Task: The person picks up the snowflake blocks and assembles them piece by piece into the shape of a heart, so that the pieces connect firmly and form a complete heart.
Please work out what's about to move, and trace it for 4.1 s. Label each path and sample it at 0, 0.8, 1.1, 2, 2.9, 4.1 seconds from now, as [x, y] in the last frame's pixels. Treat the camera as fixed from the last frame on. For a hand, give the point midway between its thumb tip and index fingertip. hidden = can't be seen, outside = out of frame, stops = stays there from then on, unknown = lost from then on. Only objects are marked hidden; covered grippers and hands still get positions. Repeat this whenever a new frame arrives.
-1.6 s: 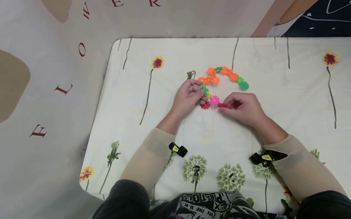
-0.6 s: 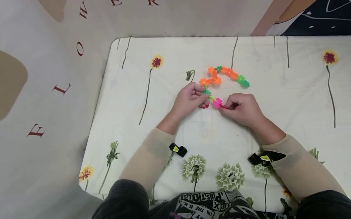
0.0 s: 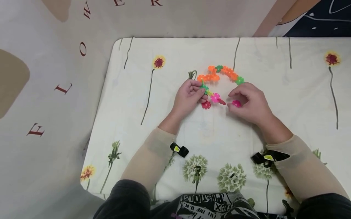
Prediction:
pink snowflake block: [237, 103] [235, 105] [228, 109] [227, 110] [228, 111] [229, 107]
right hand: [226, 100] [229, 106] [225, 106] [223, 107] [226, 106] [228, 103]

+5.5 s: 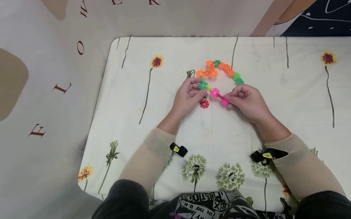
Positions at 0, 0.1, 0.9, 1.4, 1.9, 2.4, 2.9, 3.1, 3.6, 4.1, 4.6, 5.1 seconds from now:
red snowflake block: [220, 97] [219, 93] [209, 94] [204, 89] [200, 86] [202, 87] [199, 85] [197, 83] [199, 85] [204, 90] [204, 91] hidden
pink snowflake block: [225, 101] [224, 97] [214, 99] [208, 95] [205, 91] [207, 93] [203, 90] [200, 88] [203, 90] [208, 94] [208, 97] [208, 97]
red snowflake block: [205, 104] [205, 104] [205, 104] [205, 104] [206, 105] [205, 106] [205, 110] [207, 112] [212, 110] [216, 103] [216, 100] [216, 99]
left hand: [199, 86] [200, 85] [201, 86] [196, 82] [193, 79] [195, 81] [190, 78] [186, 77] [192, 82] [196, 86] [197, 85] [202, 92]
right hand: [223, 98] [221, 96] [212, 96] [204, 111] [201, 115] [200, 110] [202, 114] [202, 115] [205, 111] [210, 104] stops

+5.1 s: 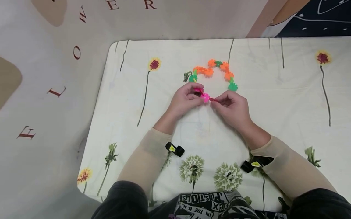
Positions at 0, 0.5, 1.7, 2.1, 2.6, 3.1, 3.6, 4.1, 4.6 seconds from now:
multicolored snowflake block chain: [208, 72] [208, 72] [206, 74] [206, 74] [201, 69] stops
pink snowflake block: [206, 98] [206, 100] [208, 99] [208, 100] [194, 89] [192, 89] [192, 90] stops
brown snowflake block: [199, 96] [199, 96] [199, 96] [199, 96] [199, 96] [199, 96] [205, 100] [206, 100] [208, 102]
left hand: [199, 92] [200, 95] [200, 94] [201, 95] [186, 81] [185, 81] [185, 81] [187, 84] [191, 86]
right hand: [209, 103] [208, 104] [206, 105] [205, 106] [209, 100] [193, 113] [198, 111] [200, 108] [203, 104]

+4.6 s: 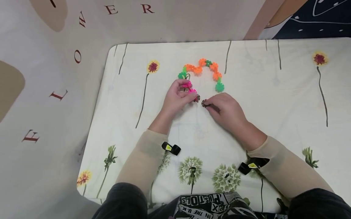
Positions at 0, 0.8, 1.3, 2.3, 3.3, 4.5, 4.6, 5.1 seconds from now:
red snowflake block: hidden [198, 101] [199, 102] hidden [196, 95] [197, 94] stops
brown snowflake block: [197, 98] [197, 98] hidden hidden hidden [208, 101] [208, 99] [210, 96]
left hand: [188, 87] [190, 90] [190, 89] [195, 92] [189, 87] stops
right hand: [201, 106] [201, 107] [200, 107] [203, 106] [198, 107] [203, 104] [204, 101] [209, 95]

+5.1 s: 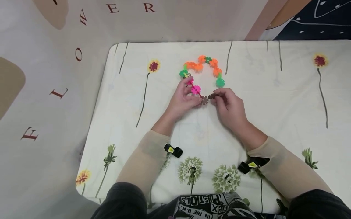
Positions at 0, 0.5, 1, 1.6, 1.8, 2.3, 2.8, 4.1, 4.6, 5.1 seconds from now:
multicolored snowflake block chain: [198, 67] [199, 68] [199, 68] [199, 68] [198, 68] [198, 68] [199, 67] [200, 70] [204, 71] [204, 72]
brown snowflake block: [212, 96] [211, 98] [210, 98] [211, 97] [212, 96] [211, 97] [209, 98] [211, 100] [213, 103] [211, 100]
right hand: [210, 95] [209, 96] [209, 95] [210, 95] [211, 94] [209, 95] [207, 98] [216, 88] [217, 90] [215, 92]

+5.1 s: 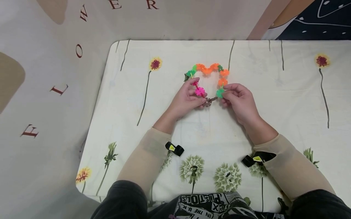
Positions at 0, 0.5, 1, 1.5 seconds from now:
multicolored snowflake block chain: [207, 71] [209, 70] [211, 66] [213, 65]

